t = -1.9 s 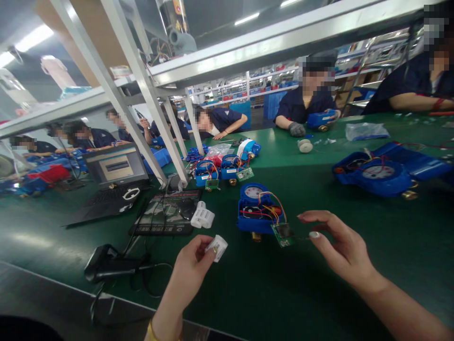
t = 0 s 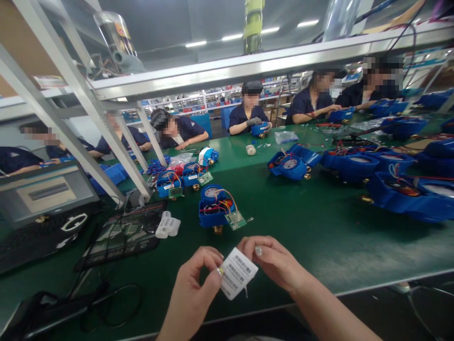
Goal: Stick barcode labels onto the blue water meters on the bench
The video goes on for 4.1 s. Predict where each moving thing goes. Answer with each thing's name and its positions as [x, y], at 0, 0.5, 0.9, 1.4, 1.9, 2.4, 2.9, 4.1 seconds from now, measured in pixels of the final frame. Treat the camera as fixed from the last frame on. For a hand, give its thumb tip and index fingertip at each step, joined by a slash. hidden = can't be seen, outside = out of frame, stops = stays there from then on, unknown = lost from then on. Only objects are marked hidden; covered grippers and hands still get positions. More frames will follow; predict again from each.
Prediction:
short barcode label strip: [237, 273] [213, 255] [215, 262] [205, 255] [204, 259] [184, 236] [205, 231] [212, 230]
single barcode sticker: hidden hidden hidden hidden hidden [218, 237] [227, 205] [226, 197]
left hand: [221, 269]/[215, 284] [205, 243]/[197, 236] [208, 250]/[202, 232] [207, 251]/[188, 229] [210, 254]/[202, 234] [191, 225]/[193, 225] [209, 210]/[212, 215] [209, 207]/[215, 212]
right hand: [254, 252]/[249, 266] [233, 284]/[226, 274] [228, 272]/[232, 267] [225, 271]/[222, 263] [225, 266]/[217, 268] [232, 239]/[232, 243] [235, 209]/[235, 213] [229, 205]/[229, 206]

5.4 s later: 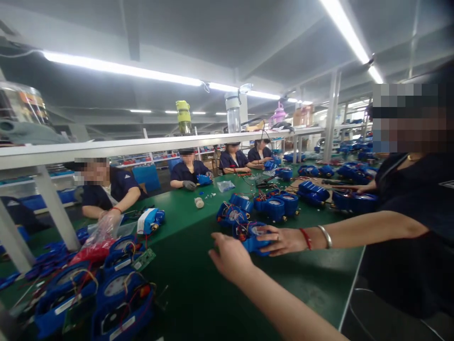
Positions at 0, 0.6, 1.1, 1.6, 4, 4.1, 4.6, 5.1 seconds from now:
short barcode label strip: hidden hidden outside [94, 329] outside outside outside outside
blue water meter: [254, 238] [244, 240] [204, 290] [203, 287] [202, 275] [204, 280] [197, 283] [197, 285]
right hand: [214, 253]/[212, 237] [255, 253]/[247, 222] [233, 289]/[202, 252] [211, 315]/[211, 266] [196, 258]/[189, 250] [192, 283]/[186, 258] [182, 301]/[178, 273] [178, 305]/[177, 276]

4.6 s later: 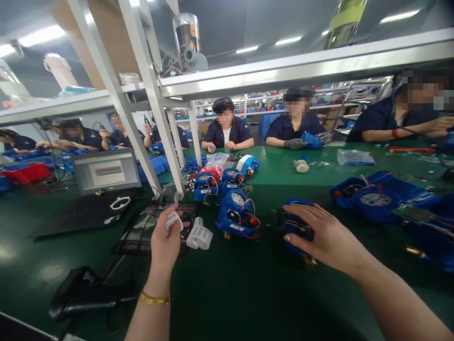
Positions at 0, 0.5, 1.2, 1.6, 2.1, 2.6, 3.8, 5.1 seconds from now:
short barcode label strip: [174, 222] [169, 231] [169, 246] stops
long barcode label strip: [199, 235] [199, 235] [201, 233] [201, 237] [235, 270] [228, 268] [215, 253] [222, 257]
blue water meter: [301, 227] [302, 229] [313, 230] stops
left hand: [177, 220]/[176, 206] [168, 233]/[164, 219] [201, 235]/[201, 249] [202, 239]/[201, 244] [234, 277]/[231, 263] [233, 272]/[227, 253] [222, 263]/[214, 241] [223, 251]/[211, 231]
right hand: [289, 231]/[285, 208] [290, 232]/[286, 210] [257, 289]/[243, 278] [252, 287]/[239, 276] [249, 281]/[244, 284] [252, 280]/[245, 275] [253, 276]/[244, 269] [249, 284]/[246, 290]

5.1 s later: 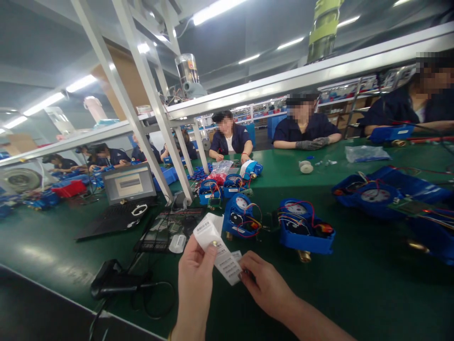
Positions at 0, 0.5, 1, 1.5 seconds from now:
long barcode label strip: [219, 249] [215, 249] [238, 255] [237, 259]
left hand: [215, 241]/[208, 227] [210, 238]/[200, 223] [244, 250]/[238, 241] [235, 247]/[235, 250]
right hand: [245, 275]/[241, 279] [247, 276]/[243, 279] [252, 257]/[244, 248] [250, 259]/[244, 258]

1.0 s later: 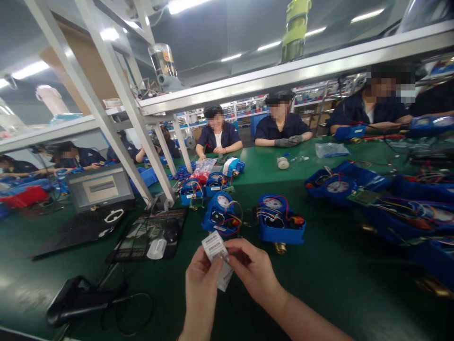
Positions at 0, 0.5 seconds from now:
right hand: [231, 257]/[224, 249] [229, 260]/[223, 260]

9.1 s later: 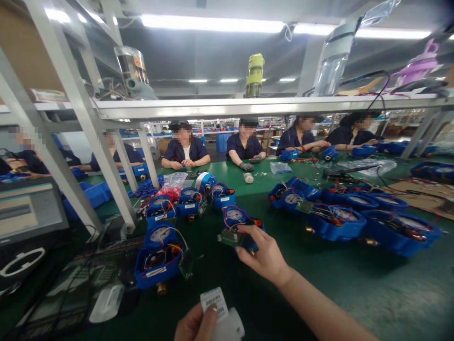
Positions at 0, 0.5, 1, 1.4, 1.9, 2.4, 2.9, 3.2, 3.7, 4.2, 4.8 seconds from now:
long barcode label strip: hidden hidden [225, 323] [221, 318] [214, 311] [215, 310] [202, 315] [202, 317] [184, 311] [185, 320] [181, 319]
right hand: [239, 245]/[239, 228] [267, 214]/[260, 221] [261, 228]/[257, 226] [253, 267]/[248, 261] [227, 315]/[229, 323] [225, 318]/[227, 326] [234, 337]/[232, 339] [231, 329]/[233, 337] outside [235, 339]/[229, 327] outside

